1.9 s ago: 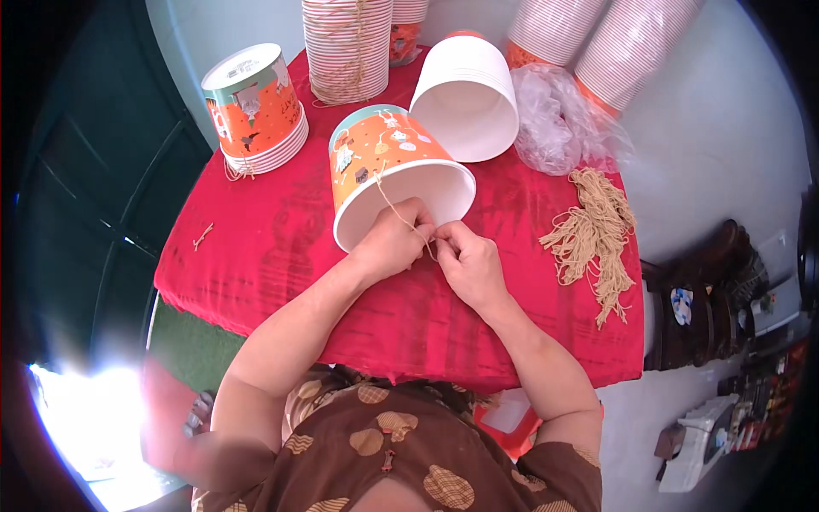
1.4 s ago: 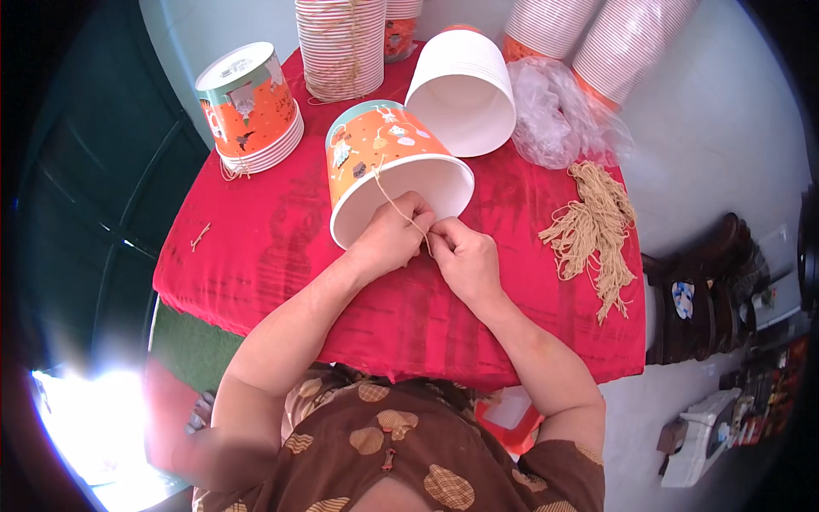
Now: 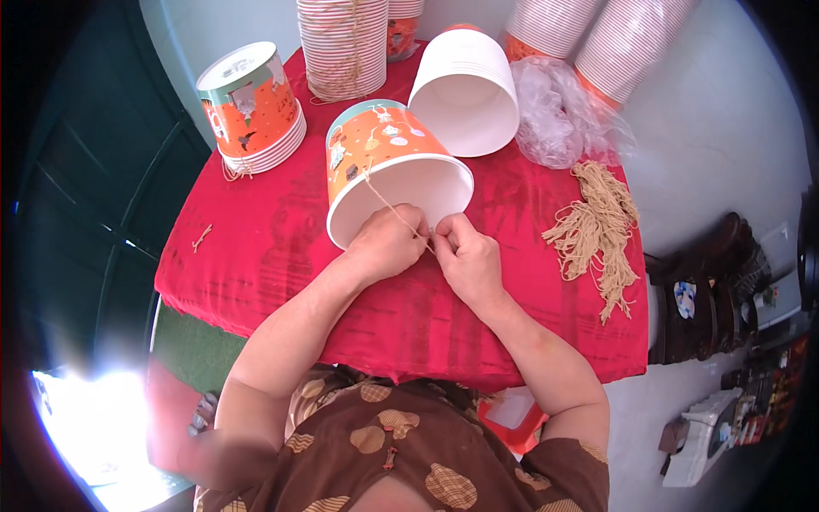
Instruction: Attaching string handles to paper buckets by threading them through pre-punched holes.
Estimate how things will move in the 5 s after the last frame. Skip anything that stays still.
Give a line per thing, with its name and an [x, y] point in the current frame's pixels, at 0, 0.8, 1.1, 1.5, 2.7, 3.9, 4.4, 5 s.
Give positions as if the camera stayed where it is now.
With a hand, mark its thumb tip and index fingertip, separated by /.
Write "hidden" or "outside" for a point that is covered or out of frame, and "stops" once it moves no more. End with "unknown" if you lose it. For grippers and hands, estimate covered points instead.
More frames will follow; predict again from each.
tan string handle: [401, 218] [397, 218] [397, 218] [394, 217] [393, 217] [380, 219] stops
right hand: [436, 235]/[443, 235] [436, 241]/[439, 243] [432, 241]/[438, 243] [438, 236]/[436, 234] [436, 238]/[436, 237] [441, 253]/[433, 245] stops

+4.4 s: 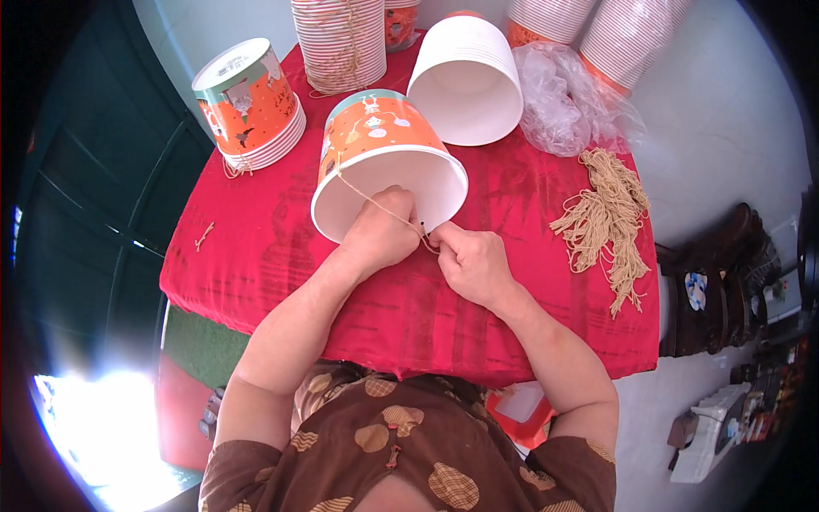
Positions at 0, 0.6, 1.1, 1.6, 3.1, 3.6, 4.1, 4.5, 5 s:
orange printed paper bucket: [385, 160] [386, 161] [386, 161] [386, 163] [387, 162] [388, 161] [410, 158] [450, 142] [440, 143]
tan string handle: [383, 210] [381, 210] [383, 214] [382, 211] [387, 215] [391, 215] [415, 209] [454, 179] [439, 203]
left hand: [411, 219]/[406, 222] [409, 220]/[406, 222] [415, 234]/[411, 227] [412, 232]/[409, 232] [418, 228]/[414, 228] [416, 229]/[410, 230] [441, 252]/[437, 250] [412, 268]/[422, 272] [339, 117]/[383, 153]
right hand: [444, 246]/[439, 242] [443, 245]/[438, 241] [443, 247]/[438, 239] [438, 242]/[437, 241] [443, 245]/[440, 245] [450, 214]/[452, 233] [473, 207]/[469, 231] [501, 192]/[490, 211] [499, 192]/[486, 206]

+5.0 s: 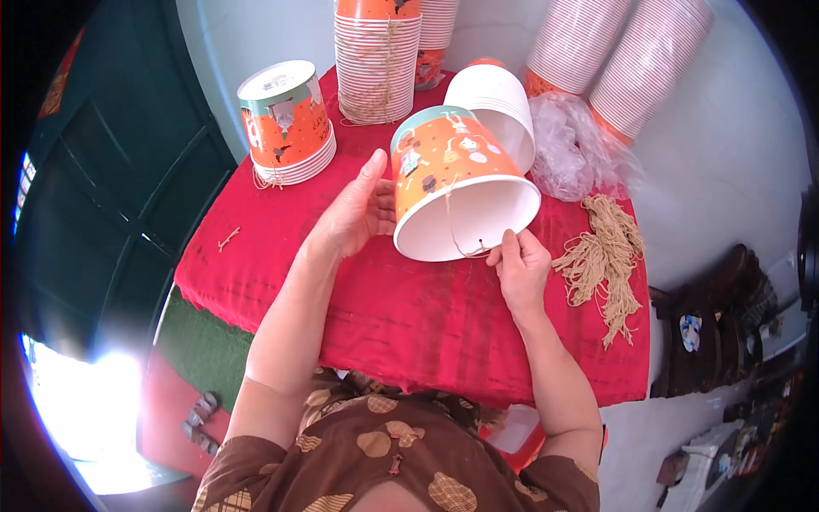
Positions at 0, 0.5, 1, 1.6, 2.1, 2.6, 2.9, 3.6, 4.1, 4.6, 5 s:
orange printed paper bucket: [458, 182] [447, 180] [431, 165] [452, 185] [449, 182] [470, 195] [455, 207] [418, 210] [436, 213] [422, 209] [430, 209]
tan string handle: [453, 236] [445, 247] [459, 250] [453, 274] [455, 276] [494, 255] [493, 261] [495, 223] [506, 234] [495, 231] [501, 228]
left hand: [375, 148]/[407, 186] [396, 158]/[420, 170] [396, 164]/[403, 160] [448, 208]/[383, 158] [453, 211]/[388, 158] [378, 176]/[370, 167] [373, 172]/[368, 164] outside unknown
right hand: [507, 230]/[495, 241] [496, 234]/[485, 240] [499, 238]/[499, 223] [487, 256]/[480, 250] [490, 251]/[489, 261] [491, 256]/[501, 266] [485, 262]/[495, 269] [452, 278]/[458, 272] [460, 279]/[468, 276] [450, 278]/[459, 275] [449, 275]/[460, 273]

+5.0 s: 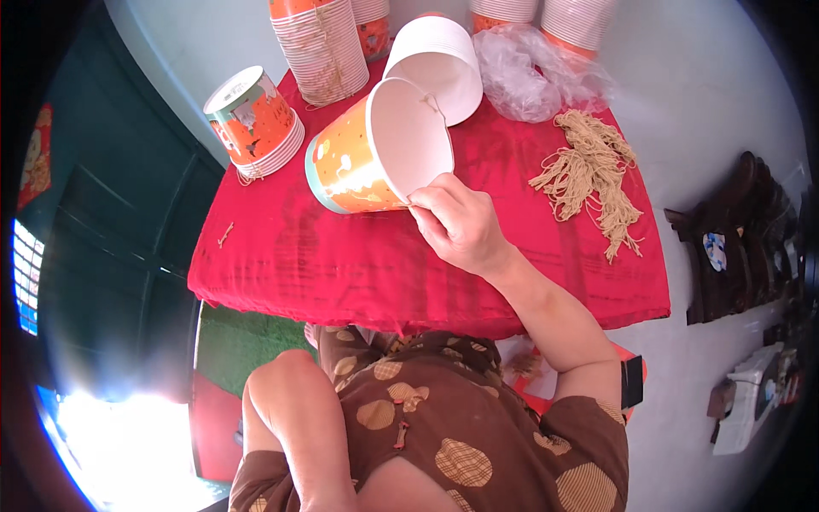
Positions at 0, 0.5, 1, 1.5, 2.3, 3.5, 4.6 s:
orange printed paper bucket: [379, 150] [381, 149] [377, 150] [382, 155] [395, 150] [408, 147] [407, 159]
tan string handle: [452, 151] [454, 153] [453, 149] [452, 142] [427, 145] [446, 140] [452, 142]
left hand: [159, 480]/[139, 496] [181, 424]/[186, 472] outside/[189, 486] [355, 248]/[370, 218] [359, 205]/[362, 177] [390, 219]/[369, 194] [372, 231]/[369, 226]
right hand: [415, 208]/[420, 201] [415, 209]/[417, 202] [418, 203]/[419, 196] [439, 198]/[442, 192] [418, 214]/[414, 208] [411, 206]/[418, 197] [401, 204]/[400, 202]

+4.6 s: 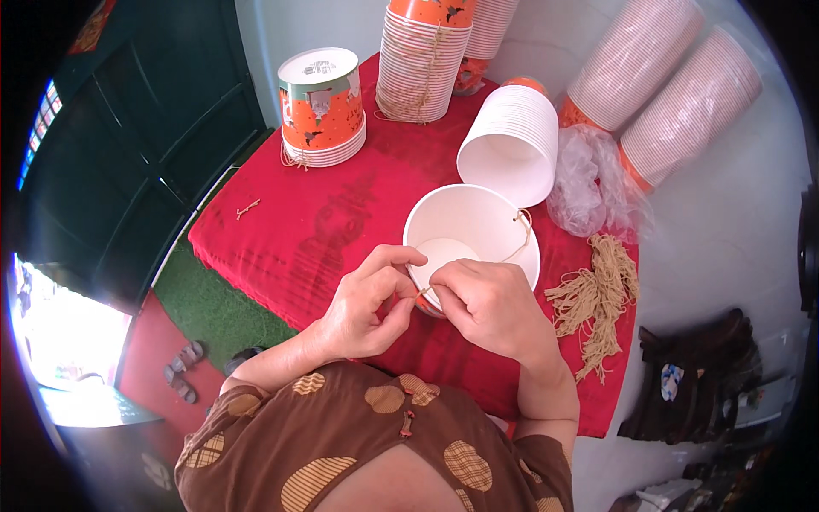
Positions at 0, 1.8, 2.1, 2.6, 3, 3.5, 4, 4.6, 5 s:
orange printed paper bucket: [466, 250] [442, 238] [452, 243] [481, 268] [486, 273] [472, 252] [460, 255] [466, 259] [468, 257]
tan string handle: [512, 255] [469, 224] [483, 236] [500, 234] [522, 246] [524, 269] [516, 235] [445, 288] [493, 250]
left hand: [406, 297]/[407, 295] [380, 244]/[380, 180] [415, 297]/[402, 192] [391, 256]/[409, 217] [418, 237]/[467, 202] [404, 276]/[436, 239] [415, 305]/[435, 281] [419, 314]/[425, 300] [422, 312]/[423, 300]
right hand: [442, 287]/[443, 286] [487, 292]/[476, 285] [522, 278]/[506, 266] [527, 221]/[516, 224] [574, 247]/[551, 240] [605, 243]/[580, 228] [493, 296]/[489, 274] [478, 297]/[471, 291] [464, 306]/[445, 297]

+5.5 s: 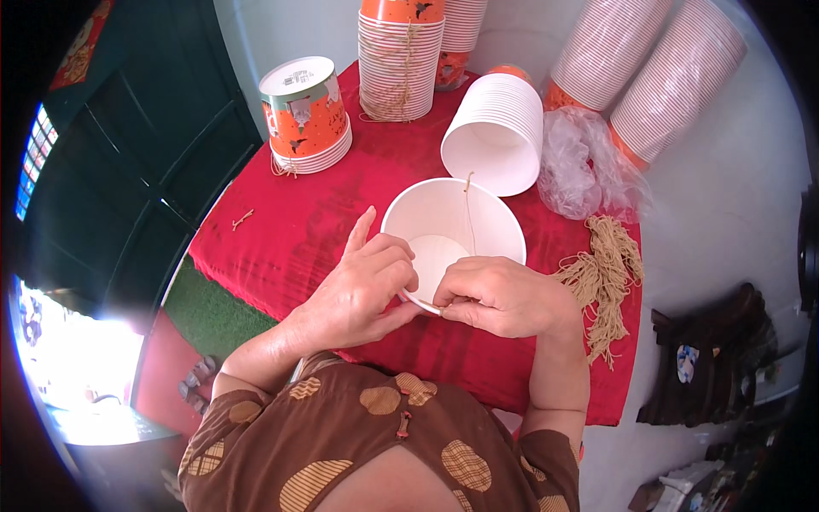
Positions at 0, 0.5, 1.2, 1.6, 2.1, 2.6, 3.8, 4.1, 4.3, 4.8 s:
tan string handle: [473, 242] [464, 242] [454, 248] [451, 256] [458, 263] [460, 264] [479, 260] stops
left hand: [409, 305]/[406, 289] [413, 305]/[409, 291] [420, 309]/[414, 298] [427, 306]/[415, 294] [431, 305]/[426, 292] [441, 309]/[438, 303] [437, 315]/[433, 307] [434, 310]/[436, 302] [433, 307]/[435, 302] [439, 313]/[445, 301]
right hand: [448, 316]/[443, 305] [449, 313]/[456, 307] [455, 320]/[464, 312] [468, 309]/[473, 306] [463, 310]/[472, 309] [470, 316]/[480, 308] [473, 313]/[473, 310] [475, 320]/[469, 310] [471, 321]/[467, 312] [467, 319]/[466, 313]

